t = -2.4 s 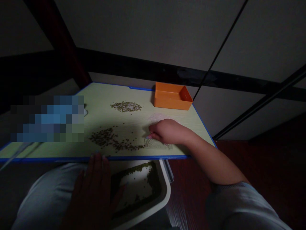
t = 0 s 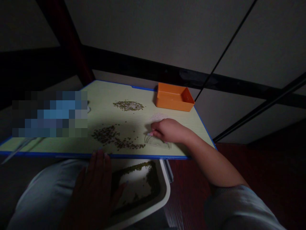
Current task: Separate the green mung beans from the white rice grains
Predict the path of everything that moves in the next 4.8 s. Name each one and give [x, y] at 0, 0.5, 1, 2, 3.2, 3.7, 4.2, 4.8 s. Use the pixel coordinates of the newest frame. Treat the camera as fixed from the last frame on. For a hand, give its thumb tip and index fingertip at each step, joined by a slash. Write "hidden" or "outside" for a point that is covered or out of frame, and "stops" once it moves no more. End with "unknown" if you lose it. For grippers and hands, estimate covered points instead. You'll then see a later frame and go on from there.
clear plastic scraper: [158, 141] [156, 143] [153, 146] [156, 141] stops
right hand: [151, 134]/[156, 135] [149, 138]/[153, 138] [145, 143]/[150, 144] [149, 136]/[154, 137] [148, 139]/[156, 140] [149, 142]/[157, 142] [147, 142]/[156, 143] [149, 140]/[155, 141]

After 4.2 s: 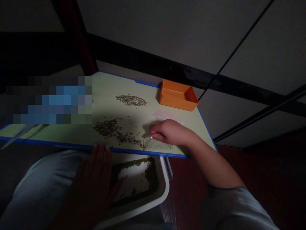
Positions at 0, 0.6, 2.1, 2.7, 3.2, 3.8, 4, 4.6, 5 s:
right hand: [149, 138]/[157, 140] [151, 136]/[157, 138] [152, 135]/[159, 138] [150, 140]/[158, 142] [151, 135]/[157, 137] [150, 136]/[157, 138] [150, 135]/[156, 136] [148, 134]/[154, 135] [145, 136]/[152, 136]

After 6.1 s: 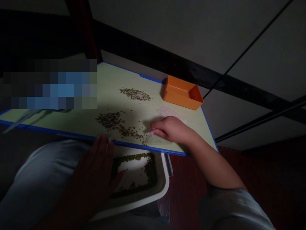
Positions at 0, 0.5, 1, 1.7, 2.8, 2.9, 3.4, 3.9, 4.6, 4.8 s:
clear plastic scraper: [157, 138] [159, 139] [158, 137] [157, 138] [155, 137] [154, 138] [157, 137] [153, 138] [162, 130] [162, 127]
right hand: [149, 133]/[156, 135] [151, 134]/[159, 137] [149, 132]/[156, 134] [149, 133]/[157, 135] [148, 132]/[154, 134] [147, 134]/[153, 135] [150, 132]/[157, 134] [147, 133]/[152, 133] [158, 123]/[162, 122] [160, 120]/[163, 119]

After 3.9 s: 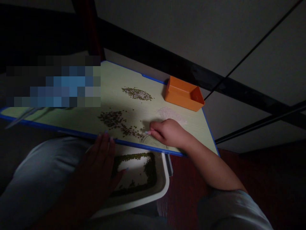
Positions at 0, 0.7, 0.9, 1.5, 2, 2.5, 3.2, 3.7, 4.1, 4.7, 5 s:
clear plastic scraper: [154, 138] [163, 130] [163, 127] [162, 125] [154, 120] [152, 129] [163, 133] [161, 134] [160, 138] [162, 135] [160, 131]
right hand: [148, 133]/[153, 133] [159, 123]/[163, 122] [161, 120]/[165, 119] [158, 118]/[163, 118] [152, 113]/[156, 115] [145, 124]/[151, 125] [155, 129]/[163, 130] [153, 130]/[161, 131] [152, 136]/[161, 135] [155, 129]/[162, 131] [156, 125]/[162, 127]

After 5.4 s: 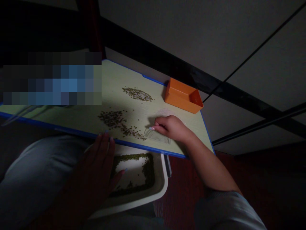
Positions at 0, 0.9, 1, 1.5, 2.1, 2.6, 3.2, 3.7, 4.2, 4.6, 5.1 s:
right hand: [151, 129]/[158, 131] [153, 131]/[161, 133] [152, 132]/[160, 133] [152, 134]/[162, 134] [152, 134]/[161, 135] [150, 133]/[159, 135] [153, 133]/[161, 134] [152, 136]/[162, 136] [151, 135]/[161, 136] [150, 134]/[160, 135] [148, 135]/[158, 136]

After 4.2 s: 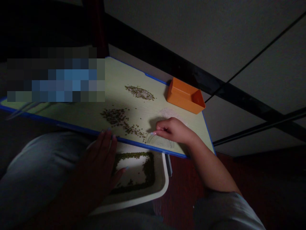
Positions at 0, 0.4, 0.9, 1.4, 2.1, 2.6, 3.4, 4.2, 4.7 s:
clear plastic scraper: [160, 139] [159, 138] [157, 138] [160, 135] [159, 135] [157, 131] [163, 140] [160, 138] [158, 139]
right hand: [153, 134]/[163, 135] [152, 133]/[162, 134] [150, 134]/[160, 135] [154, 129]/[161, 132] [153, 130]/[160, 132] [153, 125]/[160, 128] [156, 135]/[165, 135] [153, 133]/[162, 134] [151, 135]/[161, 136]

